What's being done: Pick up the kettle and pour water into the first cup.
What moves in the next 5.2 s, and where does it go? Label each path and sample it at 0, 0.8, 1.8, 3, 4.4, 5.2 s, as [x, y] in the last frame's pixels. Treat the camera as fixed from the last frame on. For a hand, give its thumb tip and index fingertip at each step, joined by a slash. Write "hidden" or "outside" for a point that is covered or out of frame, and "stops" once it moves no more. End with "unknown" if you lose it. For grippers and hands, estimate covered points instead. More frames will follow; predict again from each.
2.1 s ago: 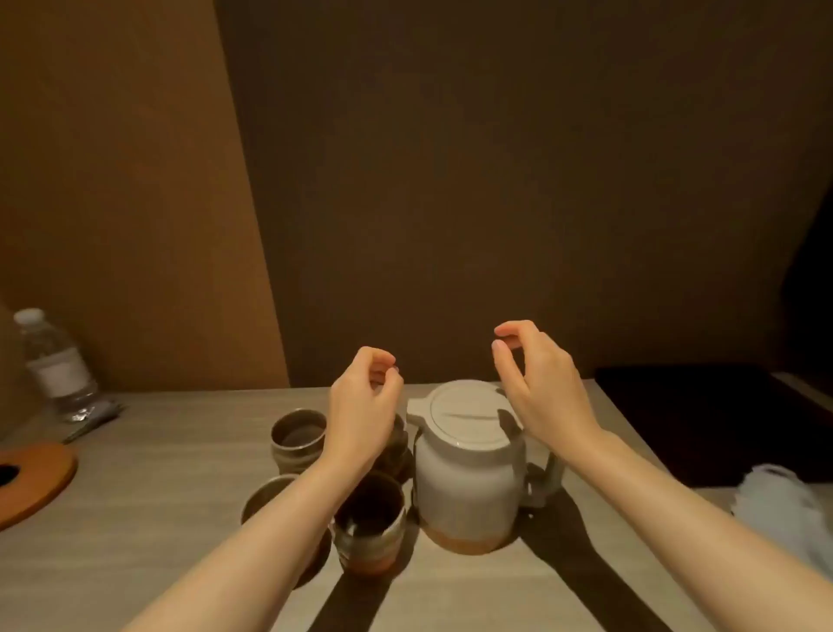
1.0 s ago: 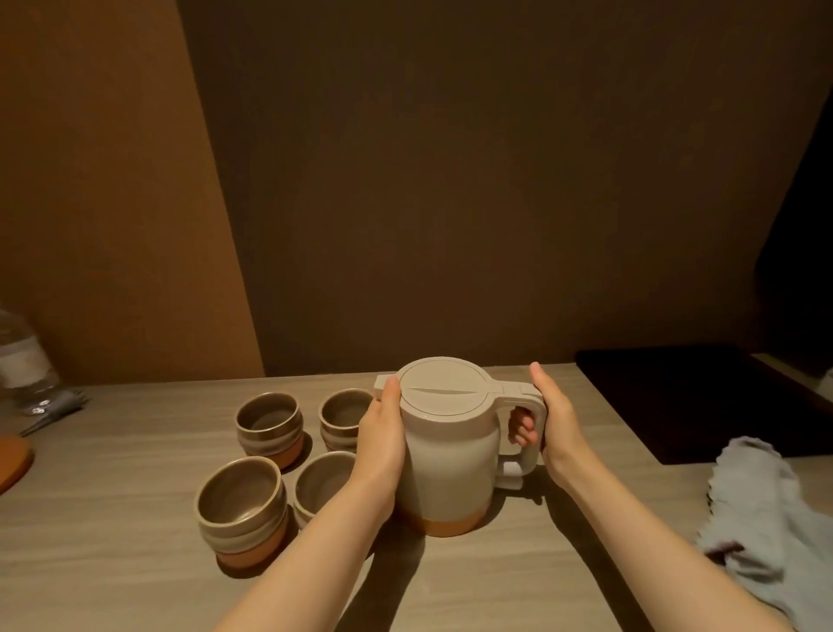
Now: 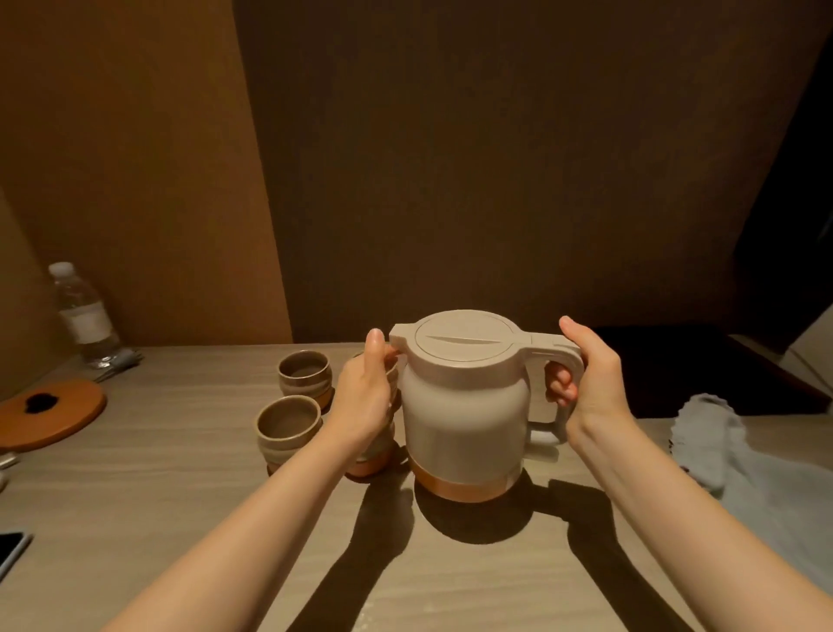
white electric kettle: [466, 407] [484, 435] [496, 447] [480, 479] [473, 488] [472, 491]
ribbed ceramic cup: [368, 446] [364, 429] [370, 407] [347, 410] [352, 439] [352, 453]
left hand: [376, 328]/[415, 336] [387, 449]/[333, 413] [408, 436]/[339, 380] [363, 465]/[337, 368] [372, 493]/[336, 399] [376, 504]/[335, 416]
right hand: [561, 318]/[557, 355] [589, 341]/[585, 384] [600, 343]/[592, 389] [571, 348]/[569, 403] [527, 350]/[543, 415] [519, 357]/[532, 415]

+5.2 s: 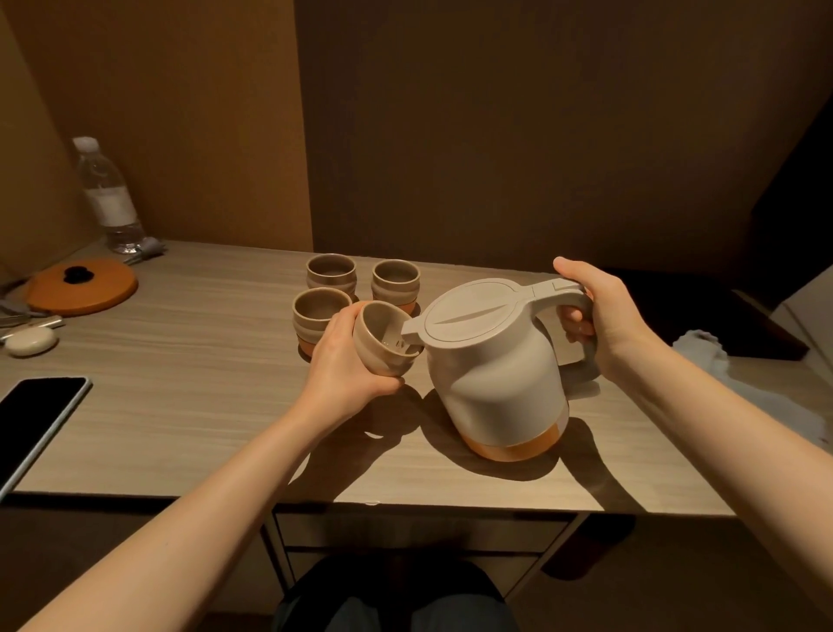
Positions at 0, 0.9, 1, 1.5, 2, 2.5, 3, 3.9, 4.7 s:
white electric kettle: [496, 370] [494, 368] [493, 369] [491, 368] [490, 367] [489, 368] [491, 368] [516, 371] [516, 359]
ribbed ceramic cup: [384, 339] [381, 342] [380, 342] [378, 344] [376, 345] [374, 347] [381, 346] [440, 329] [416, 318]
left hand: [406, 379]/[374, 302] [407, 382]/[371, 308] [407, 383]/[370, 309] [407, 384]/[367, 311] [407, 386]/[363, 312] [407, 387]/[362, 313] [412, 387]/[370, 316] [451, 369]/[400, 305] [424, 347]/[375, 303]
right hand: [555, 257]/[562, 306] [548, 253]/[554, 301] [548, 253]/[553, 302] [542, 254]/[549, 300] [538, 252]/[546, 299] [536, 252]/[544, 297] [546, 254]/[552, 300] [612, 283]/[604, 325] [605, 274]/[600, 318]

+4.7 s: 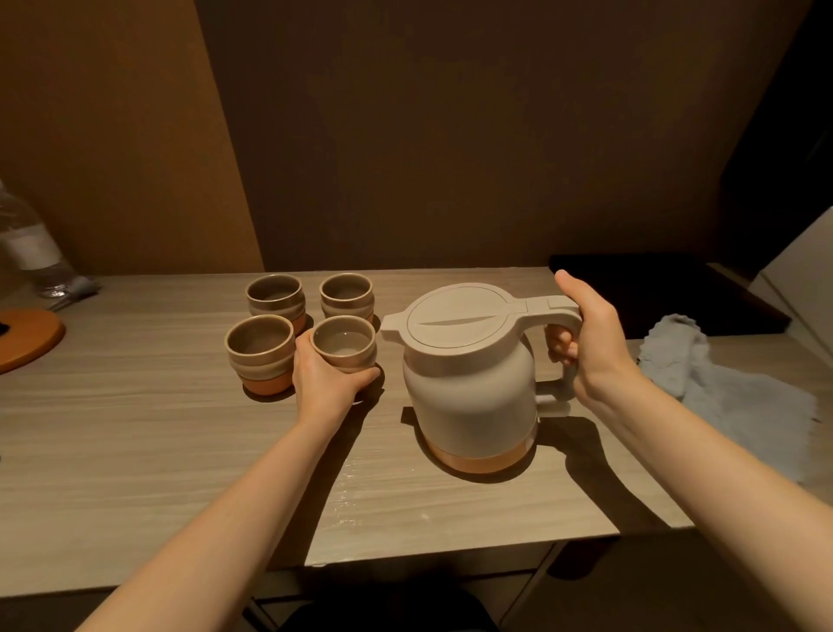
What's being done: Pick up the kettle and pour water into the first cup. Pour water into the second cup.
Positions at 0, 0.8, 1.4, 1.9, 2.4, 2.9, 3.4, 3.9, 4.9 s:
white electric kettle: [470, 379] [470, 382] [463, 389] [463, 388] [465, 393] [468, 409] [463, 407] [460, 407] [441, 404]
ribbed ceramic cup: [262, 354] [262, 354] [262, 354] [263, 352] [252, 365] [332, 396] [333, 378] [336, 364] [321, 368]
left hand: [379, 368]/[321, 326] [388, 376]/[321, 330] [274, 351]/[207, 331] [300, 365]/[233, 332] [294, 381]/[221, 343] [372, 434]/[312, 365] [370, 422]/[309, 341] [358, 415]/[314, 317] [342, 417]/[300, 327]
right hand: [558, 273]/[555, 324] [560, 282]/[554, 327] [552, 292]/[546, 335] [552, 294]/[543, 333] [558, 305]/[550, 344] [560, 305]/[557, 351] [545, 298]/[546, 342] [539, 293]/[542, 343] [496, 274]/[499, 330]

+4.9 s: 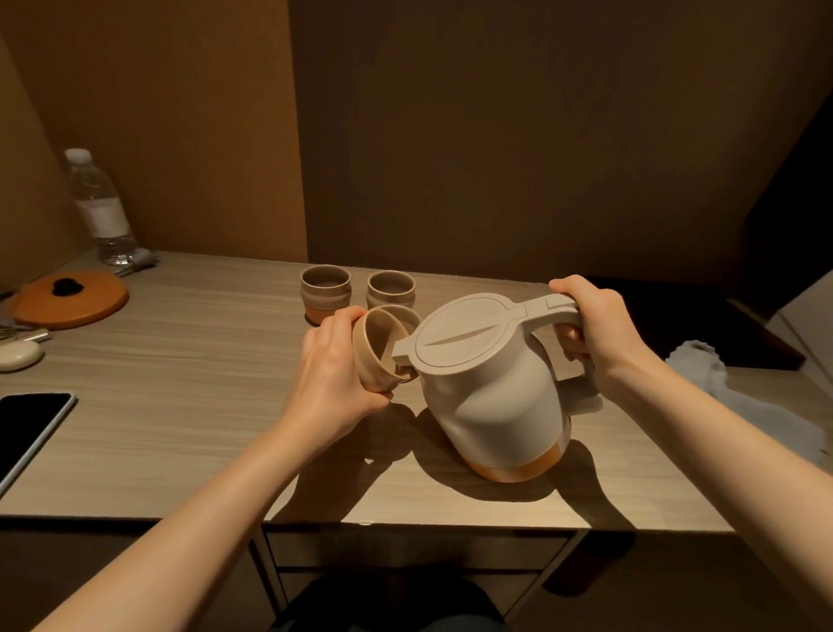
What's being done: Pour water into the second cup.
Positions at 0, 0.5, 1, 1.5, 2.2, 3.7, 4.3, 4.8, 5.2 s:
white electric kettle: [492, 388] [485, 387] [482, 387] [482, 387] [478, 387] stops
ribbed ceramic cup: [379, 349] [369, 358] [367, 366] [366, 370] [365, 373] [361, 379] stops
left hand: [395, 395]/[366, 310] [388, 404]/[354, 320] [395, 411]/[352, 332] [397, 413]/[349, 339] [401, 415]/[346, 342] [398, 418]/[344, 351] [397, 420]/[343, 352] stops
right hand: [551, 279]/[554, 327] [536, 275]/[543, 324] [533, 274]/[542, 321] [530, 274]/[540, 320] [527, 272]/[538, 321] [518, 271]/[531, 317] [514, 270]/[525, 316] stops

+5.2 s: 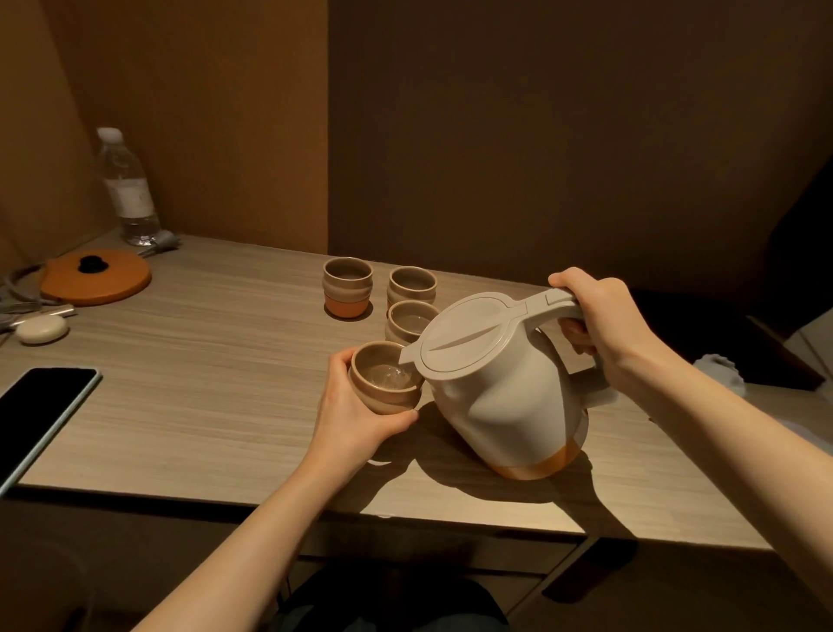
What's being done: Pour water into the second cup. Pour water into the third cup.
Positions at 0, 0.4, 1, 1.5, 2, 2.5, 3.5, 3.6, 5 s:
white electric kettle: [502, 387] [502, 387] [503, 386] [517, 389] [538, 400] [539, 400] [531, 386] [532, 386] [529, 372]
ribbed ceramic cup: [385, 378] [384, 380] [385, 382] [400, 376] [423, 370] [383, 330] [337, 326] stops
left hand: [421, 419]/[370, 350] [420, 419]/[369, 352] [422, 421]/[369, 355] [438, 417]/[385, 347] [462, 410]/[407, 339] [423, 363]/[368, 302] [375, 345]/[315, 299] [378, 341]/[304, 293] [432, 301]/[399, 274]
right hand: [549, 273]/[559, 320] [547, 272]/[560, 319] [548, 272]/[559, 320] [584, 284]/[589, 331] [629, 315]/[625, 356] [638, 320]/[625, 352] [629, 313]/[618, 341] [632, 314]/[622, 342] [619, 302]/[610, 330]

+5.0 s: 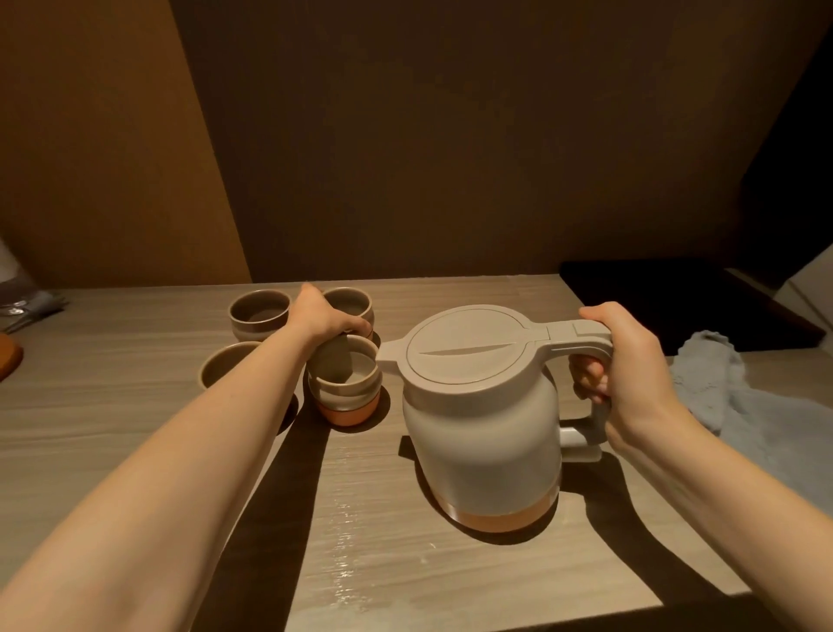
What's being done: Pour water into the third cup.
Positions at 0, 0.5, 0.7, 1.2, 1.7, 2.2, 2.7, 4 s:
white electric kettle: [482, 421] [479, 425] [477, 430] [485, 464] [477, 473] [476, 466] [467, 467] [435, 472]
ribbed ceramic cup: [346, 317] [339, 281] [338, 283] [290, 394] [322, 468] [321, 414] [319, 402] [292, 424]
left hand: [369, 327]/[327, 299] [367, 281]/[312, 243] [369, 288]/[315, 237] [337, 390]/[267, 331] [374, 488]/[308, 413] [370, 458]/[317, 364] [356, 447]/[313, 341] [335, 469]/[284, 370]
right hand: [582, 309]/[574, 354] [580, 311]/[575, 362] [578, 317]/[582, 375] [596, 342]/[593, 401] [583, 339]/[582, 404] [578, 333]/[576, 396] [562, 326]/[564, 393] [496, 307]/[505, 383]

